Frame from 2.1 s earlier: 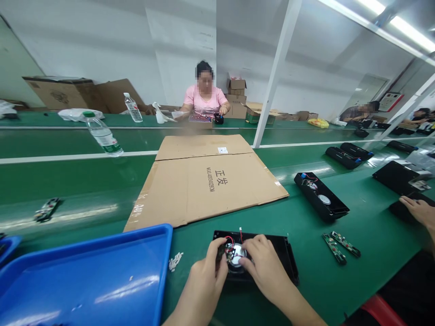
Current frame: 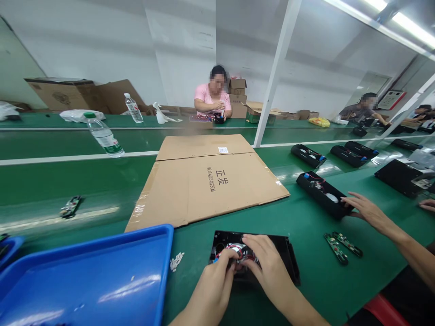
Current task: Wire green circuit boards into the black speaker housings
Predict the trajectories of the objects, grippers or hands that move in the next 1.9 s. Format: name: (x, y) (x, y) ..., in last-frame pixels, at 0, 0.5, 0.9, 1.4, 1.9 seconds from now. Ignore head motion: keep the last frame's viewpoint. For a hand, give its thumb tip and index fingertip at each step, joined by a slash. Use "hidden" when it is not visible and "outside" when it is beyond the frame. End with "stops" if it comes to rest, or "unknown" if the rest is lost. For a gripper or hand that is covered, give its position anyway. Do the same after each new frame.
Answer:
black speaker housing: (254, 255) (254, 255) (256, 265) (251, 271) (253, 306)
green circuit board: (238, 262) (237, 260) (229, 255) (218, 252) (215, 259)
left hand: (232, 263)/(241, 261) (235, 265)/(240, 262) (233, 257)/(229, 252) (230, 252)/(220, 245) (227, 263)/(220, 253)
right hand: (247, 253)/(241, 249) (246, 259)/(239, 258) (262, 297)/(252, 235) (256, 285)/(249, 241) (260, 298)/(254, 251)

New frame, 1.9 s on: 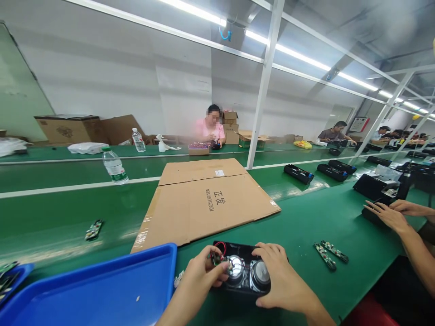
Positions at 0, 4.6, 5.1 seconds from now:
black speaker housing: (247, 269) (320, 216) (320, 216)
green circuit board: (94, 230) (127, 224) (126, 225)
left hand: (229, 261)/(222, 258) (142, 230)/(137, 230) (130, 234)/(135, 236)
right hand: (259, 303)/(252, 258) (298, 245)/(298, 236) (223, 187)/(225, 188)

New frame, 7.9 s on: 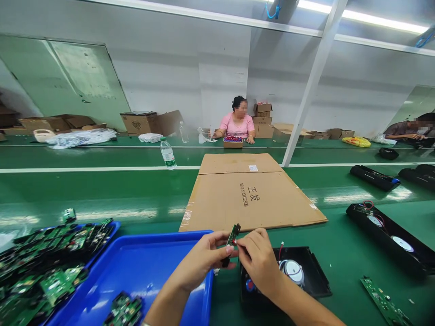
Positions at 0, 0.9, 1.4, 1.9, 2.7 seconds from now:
green circuit board: (231, 243) (239, 247) (235, 259) (226, 275) (247, 262)
left hand: (239, 248)/(241, 235) (238, 293)/(247, 246) (243, 280)/(247, 264) (236, 286)/(235, 274) (266, 267)/(254, 260)

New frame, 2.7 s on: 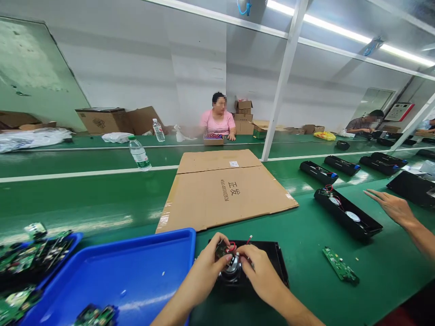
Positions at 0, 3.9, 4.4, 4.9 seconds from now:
green circuit board: (222, 251) hidden (223, 246) (230, 251)
right hand: (242, 256)/(234, 259) (234, 260)/(232, 250) (244, 248)/(247, 252) (242, 256)/(238, 263)

